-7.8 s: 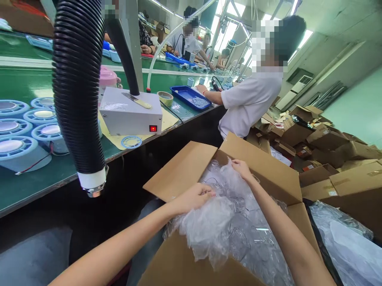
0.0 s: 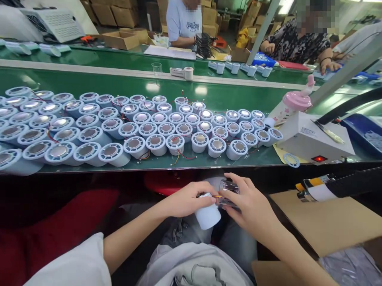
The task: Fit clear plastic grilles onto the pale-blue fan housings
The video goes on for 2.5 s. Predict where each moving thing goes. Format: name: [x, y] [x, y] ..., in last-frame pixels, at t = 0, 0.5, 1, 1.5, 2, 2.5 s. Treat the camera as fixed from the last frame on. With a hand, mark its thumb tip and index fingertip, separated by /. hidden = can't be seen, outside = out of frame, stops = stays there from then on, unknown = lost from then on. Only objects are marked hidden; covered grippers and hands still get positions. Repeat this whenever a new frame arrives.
pale-blue fan housing: [207, 212] [235, 206] [251, 207] [262, 217] [262, 220] [263, 222]
clear plastic grille: [227, 193] [244, 208] [256, 210] [265, 219] [264, 222] [264, 224]
left hand: [216, 202]/[220, 207] [237, 229]/[241, 197] [249, 228]/[249, 191] [251, 246]/[256, 197] [249, 248]/[258, 200] [242, 248]/[263, 203]
right hand: [230, 201]/[218, 194] [250, 200]/[251, 216] [256, 228]/[254, 206] [268, 232]/[259, 207] [267, 211]/[257, 208] [261, 196]/[253, 220]

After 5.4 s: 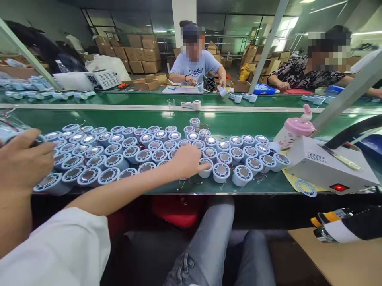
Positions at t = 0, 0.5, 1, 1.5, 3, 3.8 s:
pale-blue fan housing: hidden [184, 176] [205, 207] [242, 238] [252, 253] [253, 255]
clear plastic grille: hidden hidden [259, 251] [257, 239] [266, 259] [268, 262]
left hand: [212, 162]/[198, 159] [183, 175]/[196, 176] [202, 189]/[211, 203] [248, 242]/[252, 231] outside/[261, 234] [248, 285]/[263, 241]

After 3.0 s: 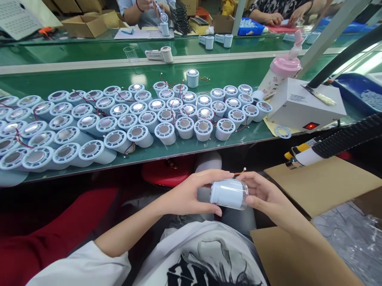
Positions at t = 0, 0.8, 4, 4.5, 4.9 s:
pale-blue fan housing: [227, 194] [228, 195] [204, 77] stops
pale-blue fan housing: [165, 133] [165, 133] [198, 181] [221, 183] [228, 185]
left hand: [223, 220]/[236, 177] [224, 217]/[237, 183] [147, 146]/[161, 142] [232, 197]/[230, 173] [229, 206]/[235, 172]
right hand: [243, 197]/[236, 183] [236, 174]/[239, 213] unknown

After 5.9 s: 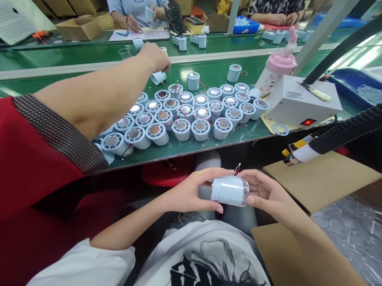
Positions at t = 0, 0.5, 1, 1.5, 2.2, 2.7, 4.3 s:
pale-blue fan housing: [227, 191] [236, 177] [272, 169] [263, 174] [253, 198] [249, 196] [192, 66]
clear plastic grille: [241, 192] [249, 185] [279, 179] [276, 183] [271, 205] [265, 202] hidden
left hand: [224, 217]/[236, 172] [234, 196]/[240, 156] [279, 170]/[283, 158] [264, 185]/[270, 161] [244, 219]/[266, 185] [251, 209]/[250, 177] [185, 61]/[181, 58]
right hand: [243, 198]/[237, 179] [253, 184]/[248, 174] [288, 179]/[278, 174] [283, 182]/[274, 174] [279, 183]/[258, 209] [259, 218]/[263, 196] unknown

